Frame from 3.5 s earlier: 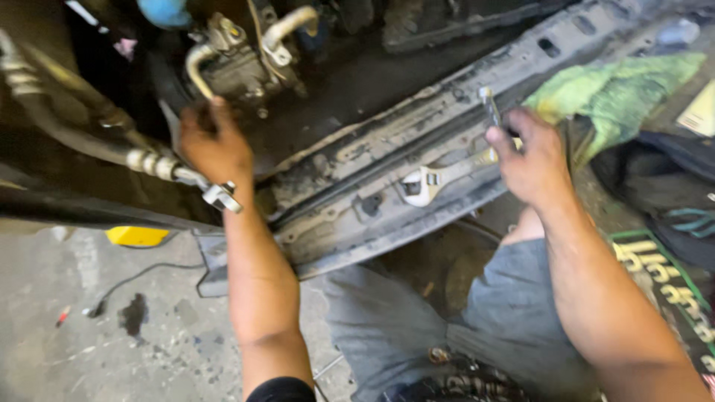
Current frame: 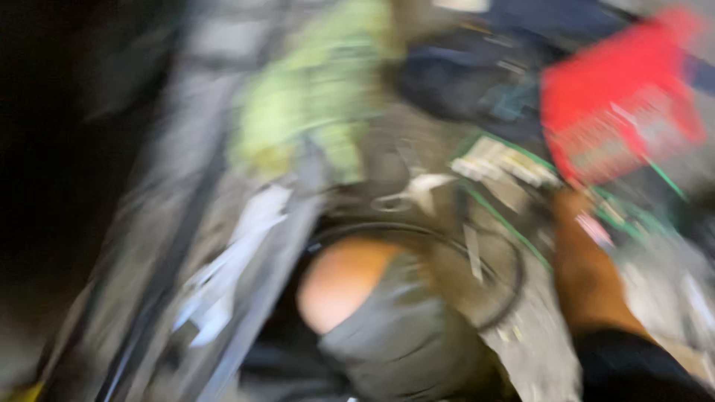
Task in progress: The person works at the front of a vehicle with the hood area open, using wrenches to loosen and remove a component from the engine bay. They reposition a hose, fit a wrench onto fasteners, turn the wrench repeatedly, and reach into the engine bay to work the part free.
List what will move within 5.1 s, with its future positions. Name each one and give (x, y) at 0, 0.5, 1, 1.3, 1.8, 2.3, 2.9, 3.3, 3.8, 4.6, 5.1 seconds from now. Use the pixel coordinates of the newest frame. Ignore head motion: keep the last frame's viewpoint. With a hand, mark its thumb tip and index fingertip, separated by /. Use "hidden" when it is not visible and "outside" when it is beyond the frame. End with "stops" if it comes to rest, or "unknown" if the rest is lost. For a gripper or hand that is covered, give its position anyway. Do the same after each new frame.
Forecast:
large combination wrench: hidden hidden (127, 322) (36, 378) (41, 365) outside outside (50, 386) (11, 398) outside outside
right hand: (550, 174)/(564, 179) (442, 135)/(454, 127) (169, 341)/(164, 307) (61, 388)/(64, 355) (57, 380)/(66, 357) (12, 392)/outside (1, 364)/(5, 335) (28, 396)/(23, 375) outside outside outside

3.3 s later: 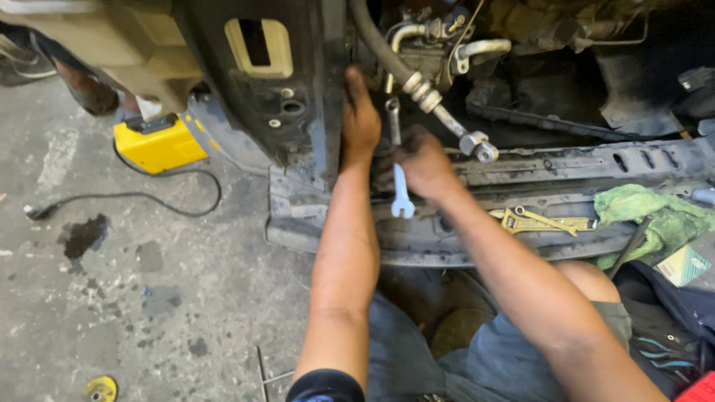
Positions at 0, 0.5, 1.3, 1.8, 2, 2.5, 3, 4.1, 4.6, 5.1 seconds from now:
large combination wrench: (398, 159) (383, 142) (369, 160) (390, 126) (382, 114) (409, 123) (408, 104) (397, 132) (396, 133) (375, 139)
left hand: (355, 72)/(374, 74) (353, 63)/(377, 50) (360, 210)/(345, 192) (356, 210)/(351, 200) (355, 211)/(351, 203) (356, 211)/(352, 204) (355, 209)/(352, 204) (353, 212)/(350, 210) stops
right hand: (394, 151)/(399, 142) (382, 136)/(390, 125) (369, 103)/(356, 106) (371, 107)/(369, 113) (372, 105)/(368, 102) (385, 101)/(389, 105) (392, 98)/(413, 115) (406, 136)/(420, 127) (401, 141)/(398, 141) (371, 138)/(360, 138)

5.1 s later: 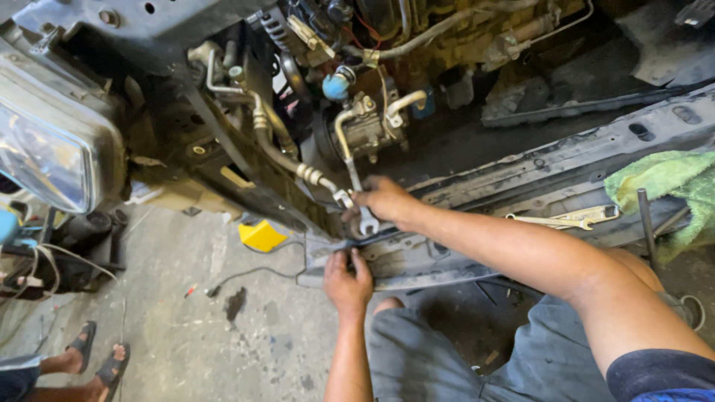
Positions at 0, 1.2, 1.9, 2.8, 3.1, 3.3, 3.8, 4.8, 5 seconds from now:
large combination wrench: (360, 193) (379, 171) (378, 172) hidden hidden hidden hidden hidden hidden
left hand: (354, 251)/(351, 253) (357, 193)/(352, 191) (357, 167)/(354, 166) (363, 160)/(361, 153) (367, 163)/(362, 153) (366, 164)/(362, 155) (368, 167)/(360, 157) (374, 169)/(360, 157) (375, 170)/(361, 156)
right hand: (353, 195)/(350, 196) (396, 182)/(392, 171) (382, 191)/(377, 173) (354, 166)/(356, 164) (360, 173)/(359, 162) (364, 173)/(362, 159) stops

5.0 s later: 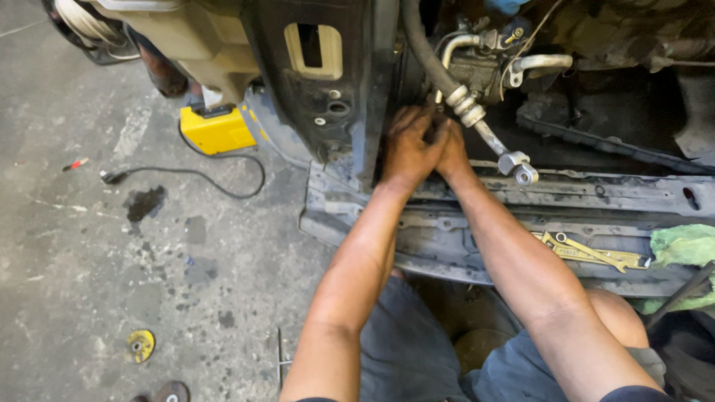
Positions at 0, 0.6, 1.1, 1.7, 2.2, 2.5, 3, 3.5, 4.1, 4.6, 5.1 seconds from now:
left hand: (446, 124)/(437, 99) (448, 127)/(436, 96) (449, 127)/(436, 97) (441, 111)/(429, 92) (449, 77)/(424, 68) (446, 89)/(428, 69) (432, 104)/(416, 71) (432, 104)/(419, 70) (437, 102)/(423, 68) (435, 115)/(415, 101) (435, 111)/(417, 94)
right hand: (414, 126)/(418, 107) (415, 132)/(418, 115) (416, 130)/(419, 111) (415, 113)/(417, 96) (405, 108)/(406, 99) (407, 108)/(404, 90) (417, 108)/(408, 112) (415, 110)/(408, 112) (417, 113)/(411, 111) (411, 135)/(407, 126) (405, 127)/(398, 128)

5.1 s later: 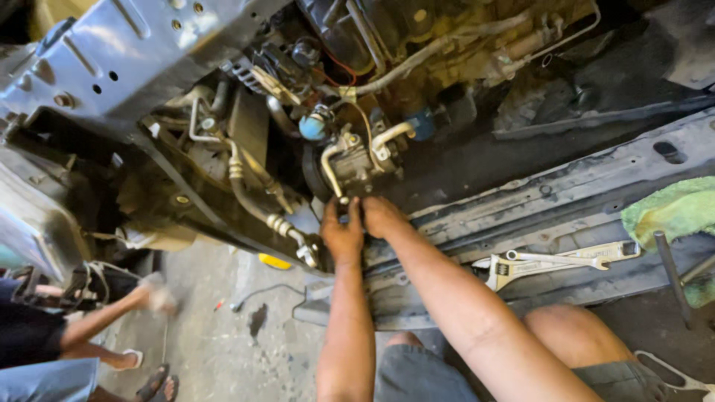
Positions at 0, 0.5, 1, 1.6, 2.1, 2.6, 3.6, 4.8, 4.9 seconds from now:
left hand: (355, 196)/(340, 191) (344, 197)/(327, 186) (352, 197)/(338, 192) (343, 203)/(337, 191) (309, 221)/(309, 206) (331, 206)/(322, 201) (355, 201)/(342, 192) (334, 172)/(329, 170) (333, 165)/(328, 168)
right hand: (358, 210)/(359, 210) (378, 210)/(380, 202) (380, 210)/(383, 204) (329, 217)/(328, 213) (336, 216)/(340, 215) (329, 217)/(332, 218) (340, 219)/(336, 216) (354, 214)/(354, 212) (355, 212)/(355, 210)

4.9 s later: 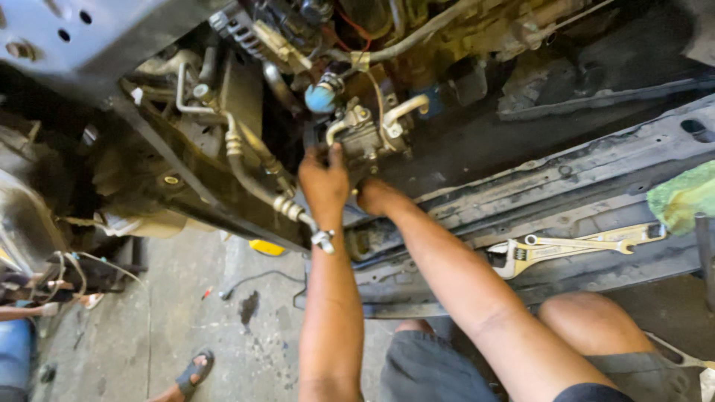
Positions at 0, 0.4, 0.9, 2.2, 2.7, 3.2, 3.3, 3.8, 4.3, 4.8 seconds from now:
small combination wrench: (580, 243) (580, 243) (580, 243) (580, 243) (580, 243) (580, 243) (580, 243) (546, 253) outside outside
adjustable wrench: (570, 248) (570, 248) (570, 248) (570, 248) (570, 248) (570, 248) (570, 248) (539, 258) outside outside
large combination wrench: hidden hidden hidden (376, 210) outside hidden hidden hidden hidden hidden
green rag: (684, 199) (684, 199) (684, 199) (684, 199) (684, 199) (684, 199) (684, 199) (684, 199) (684, 199) outside
left hand: (337, 143)/(331, 147) (337, 141)/(331, 145) (309, 129)/(328, 148) (345, 131)/(330, 121) (366, 164)/(353, 159) (379, 179)/(345, 164) (376, 181)/(348, 166) (378, 191)/(374, 172) (476, 272)/(504, 251) (486, 272)/(501, 256)
right hand: (356, 195)/(356, 193) (358, 194)/(355, 192) (360, 189)/(358, 186) (389, 219)/(375, 216) outside (677, 293)/(693, 273) (610, 267)/(610, 235) (596, 265)/(595, 248) outside outside

